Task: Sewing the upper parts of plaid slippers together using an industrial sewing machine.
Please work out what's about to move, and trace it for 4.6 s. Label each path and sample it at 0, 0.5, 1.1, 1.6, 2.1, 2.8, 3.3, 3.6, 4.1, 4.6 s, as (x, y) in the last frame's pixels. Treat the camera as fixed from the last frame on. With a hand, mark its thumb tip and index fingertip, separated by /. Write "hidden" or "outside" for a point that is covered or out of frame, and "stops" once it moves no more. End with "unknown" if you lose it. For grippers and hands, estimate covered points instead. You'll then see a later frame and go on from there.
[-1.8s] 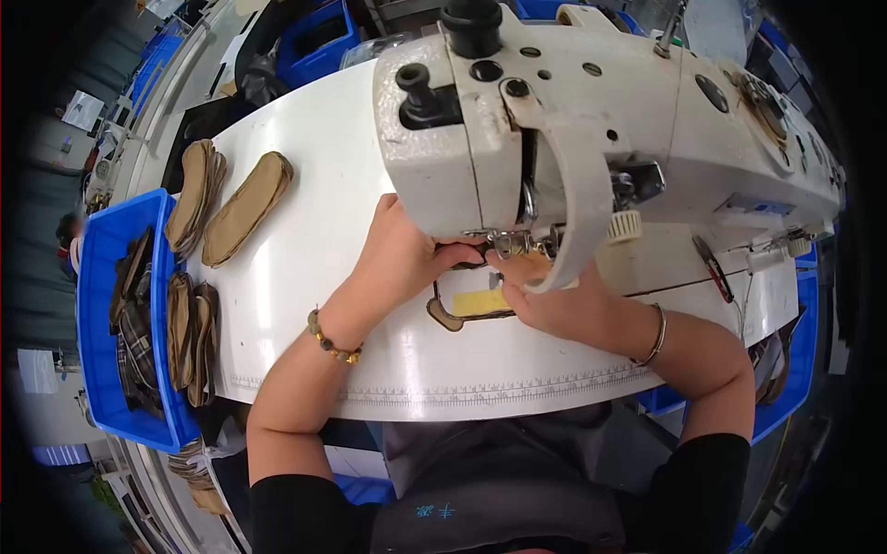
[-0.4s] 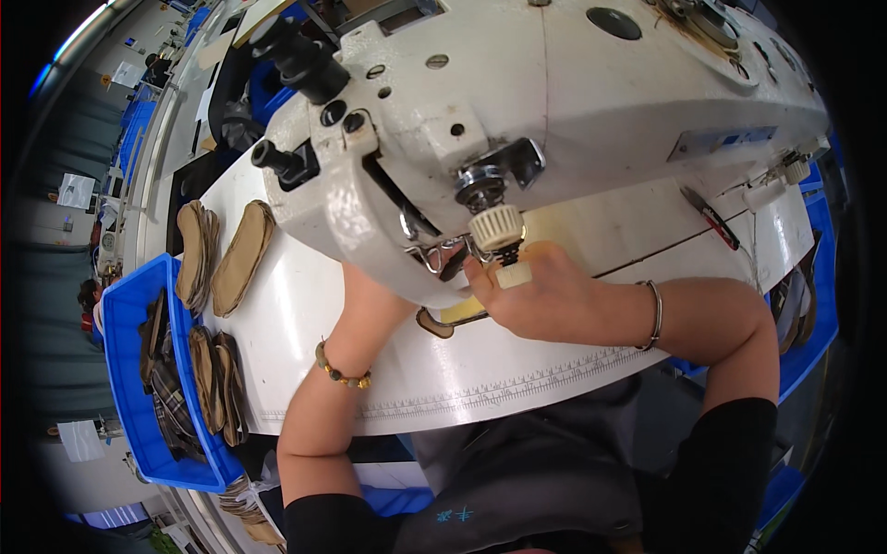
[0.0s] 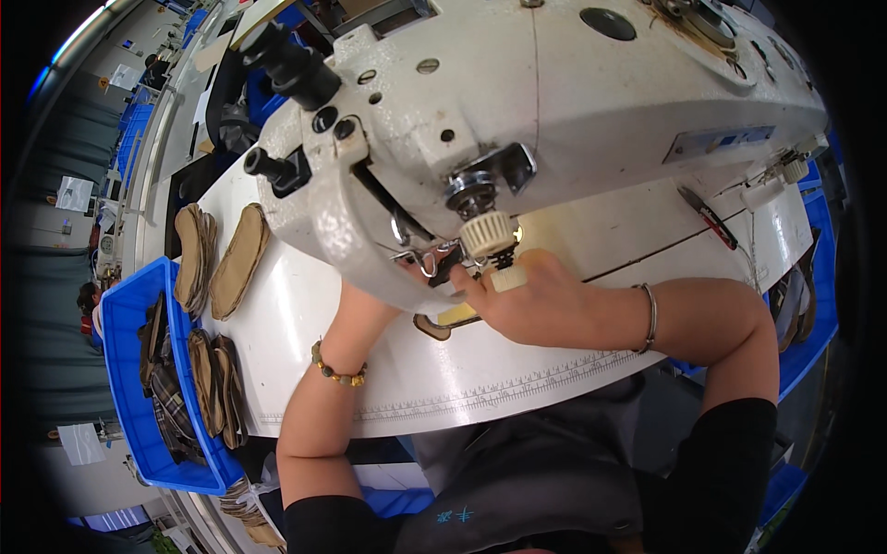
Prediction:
plaid slipper upper with tan lining: (441, 269) (329, 271) (331, 286) (405, 292) (398, 284) (426, 284) (339, 293) (334, 289) stops
left hand: (431, 253)/(423, 231) (446, 262)/(426, 236) (425, 249)/(416, 225) (430, 278)/(423, 247) (381, 265)/(379, 255) (404, 276)/(424, 258) (443, 283)/(457, 268) (430, 283)/(437, 273) (448, 273)/(446, 274) (434, 278)/(435, 273)
right hand: (489, 301)/(492, 294) (492, 304)/(496, 297) (491, 300)/(497, 297) (479, 267)/(467, 259) (485, 301)/(481, 296) (487, 295)/(482, 288) (487, 299)/(477, 288) (491, 312)/(477, 295) (493, 315)/(484, 303) (493, 306)/(468, 284)

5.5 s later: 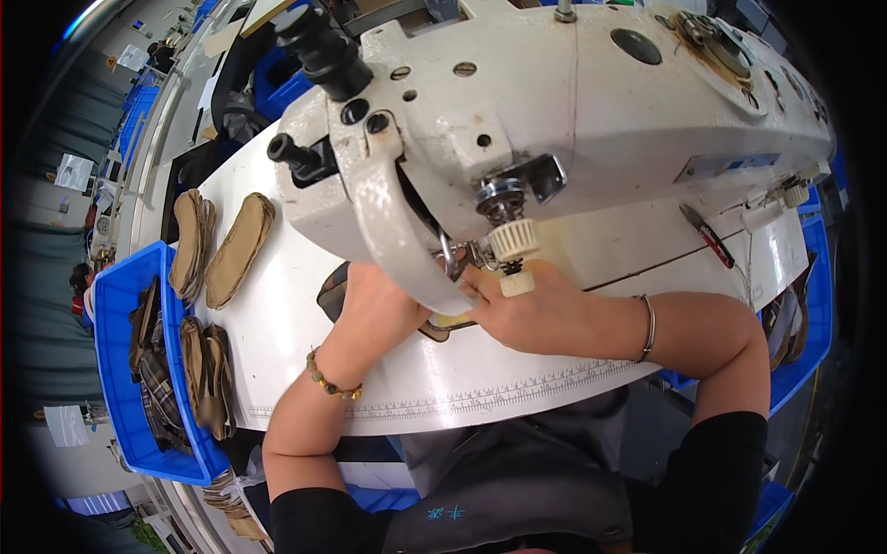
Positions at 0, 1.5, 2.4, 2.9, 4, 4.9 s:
plaid slipper upper with tan lining: (335, 292) (402, 363) (422, 357) (447, 350) (449, 353) (453, 322)
left hand: (437, 266)/(441, 266) (439, 283)/(450, 266) (441, 273)/(442, 263) (440, 276)/(447, 260) (442, 317)/(466, 293) (438, 321)/(455, 294)
right hand: (485, 312)/(480, 303) (484, 312)/(476, 297) (481, 318)/(485, 312) (488, 316)/(494, 311) (487, 339)/(483, 323) (493, 365)/(488, 339)

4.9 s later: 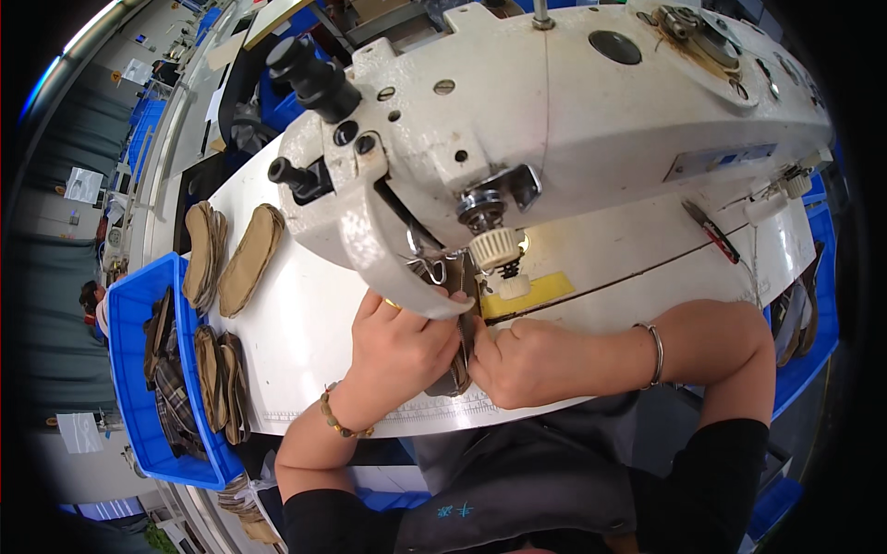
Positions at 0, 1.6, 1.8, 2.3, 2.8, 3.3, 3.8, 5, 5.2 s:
plaid slipper upper with tan lining: (459, 325) (466, 320) (461, 325) (440, 282) (448, 281) (460, 276) (461, 278) (437, 313) (439, 313)
left hand: (444, 325)/(459, 299) (457, 313)/(470, 297) (454, 294)/(463, 283) (452, 339)/(468, 310) (462, 331)/(472, 319) (465, 324)/(472, 315) (449, 295)/(449, 278) (446, 286)/(459, 269) (447, 287)/(463, 273)
right hand: (500, 367)/(494, 341) (508, 357)/(499, 329) (504, 341)/(499, 318) (506, 350)/(507, 329) (502, 360)/(499, 340) (500, 358)/(498, 338) (497, 328)/(502, 320) stops

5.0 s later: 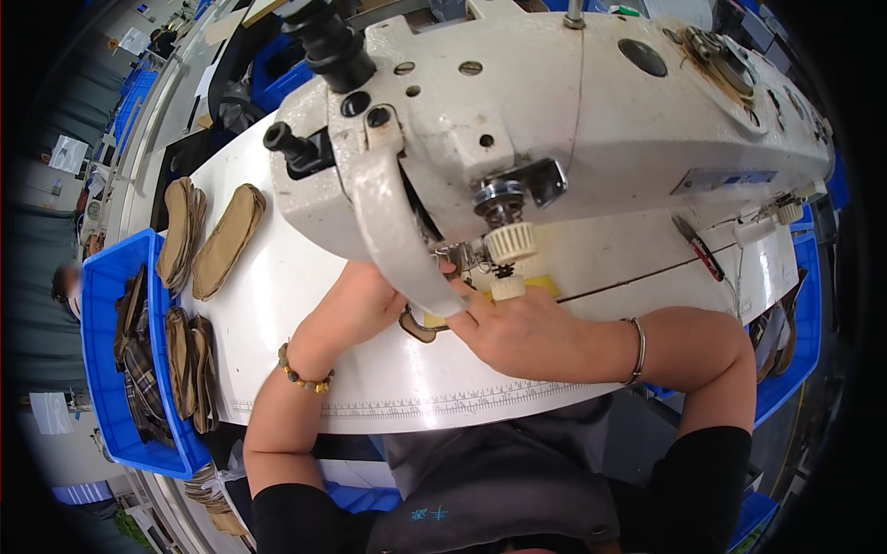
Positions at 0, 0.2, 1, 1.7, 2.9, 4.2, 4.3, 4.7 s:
plaid slipper upper with tan lining: (419, 307) (421, 307) (433, 291) (442, 277) (334, 246) (335, 261) (332, 261) (329, 267)
left hand: (430, 280)/(445, 264) (431, 282)/(449, 268) (429, 269)/(445, 260) (431, 270)/(433, 262) (422, 288)/(440, 263) (420, 293)/(440, 270) (422, 295)/(443, 269) (413, 290)/(435, 265)
right hand: (476, 326)/(478, 317) (480, 327)/(479, 320) (474, 319)/(474, 314) (472, 316)/(477, 310) (479, 281)/(468, 265) (491, 296)/(487, 290) (504, 283)/(481, 271) (487, 305)/(493, 303)

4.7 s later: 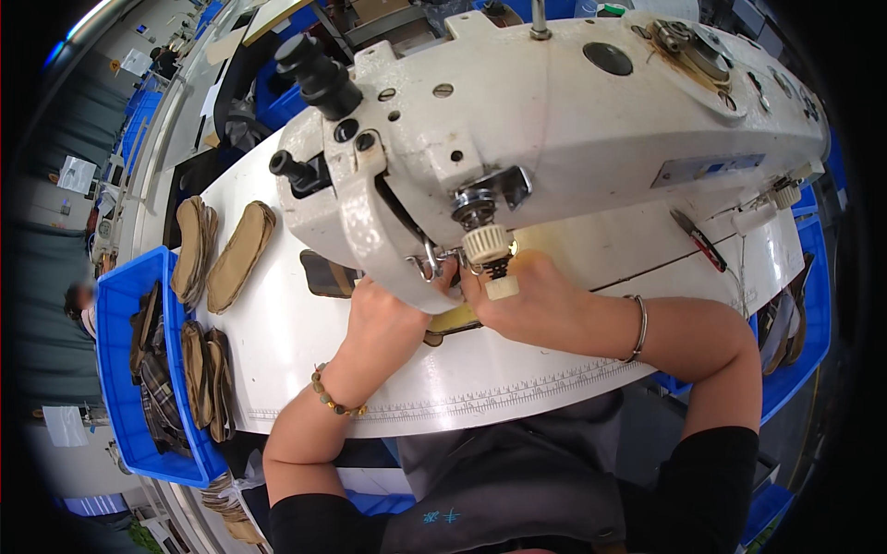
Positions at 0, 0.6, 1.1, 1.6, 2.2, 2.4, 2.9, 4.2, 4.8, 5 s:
plaid slipper upper with tan lining: (337, 277) (324, 279) (328, 271) (362, 298) (791, 324) (801, 340) hidden hidden hidden hidden
tan oval fabric piece: (241, 255) (241, 255) (241, 255) (241, 255) (241, 255) (241, 255) (254, 236) (399, 310) stops
plaid slipper upper with zipper: hidden hidden hidden hidden hidden hidden hidden (164, 349) (434, 433) (418, 475)
left hand: (419, 297)/(439, 271) (415, 288)/(437, 271) (415, 277)/(429, 264) (411, 310)/(426, 291) (416, 394)/(409, 376) (340, 338)/(331, 318) (258, 247)/(253, 241) (165, 369)/(174, 376) (385, 444)/(394, 462) (326, 400)/(346, 439)
right hand: (492, 307)/(497, 305) (489, 327)/(495, 319) (489, 324)/(495, 318) (491, 314)/(483, 293) (729, 389)/(735, 360) (644, 362)/(648, 346) (565, 327)/(569, 324) (457, 387)/(448, 332) (435, 440)/(421, 411) (440, 484)/(429, 456)

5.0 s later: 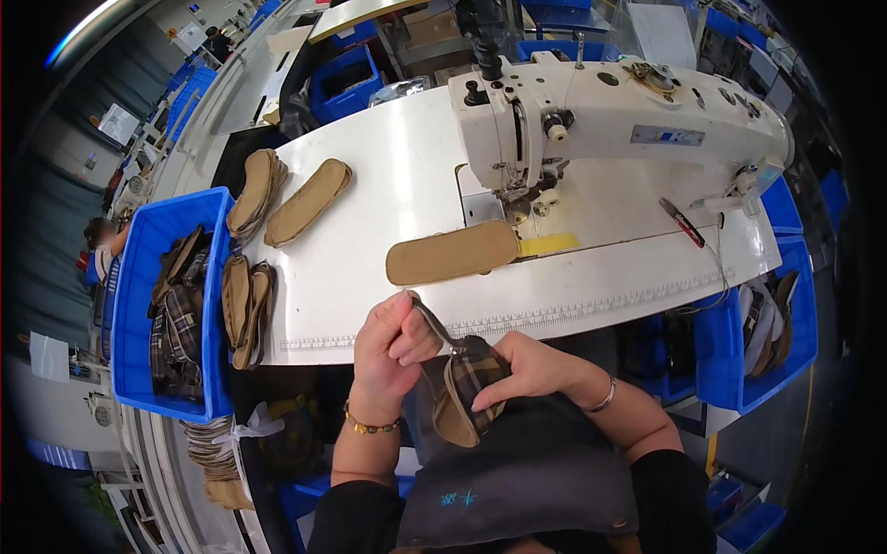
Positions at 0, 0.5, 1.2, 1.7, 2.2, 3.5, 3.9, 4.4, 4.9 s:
tan oval fabric piece: (452, 253) (452, 253) (452, 253) (452, 253) (452, 253) (393, 237) stops
plaid slipper upper with zipper: (463, 384) (489, 351) (491, 368) (491, 366) (433, 369) (388, 253) (389, 260) (391, 259) (397, 252)
left hand: (399, 294)/(408, 334) (478, 352)/(469, 346) (495, 361)/(494, 345) (470, 348)/(484, 348) (431, 337)/(429, 340) (484, 232)/(482, 229) (487, 237)/(483, 232) (494, 236)/(480, 229) (483, 222)/(481, 213)
right hand: (478, 402)/(466, 381) (493, 347)/(502, 336) (503, 336)/(508, 347) (502, 349)/(506, 356) (510, 316)/(503, 295) (505, 266)/(497, 251) (514, 278)/(504, 259) (516, 284)/(507, 262) (517, 268)/(504, 245)

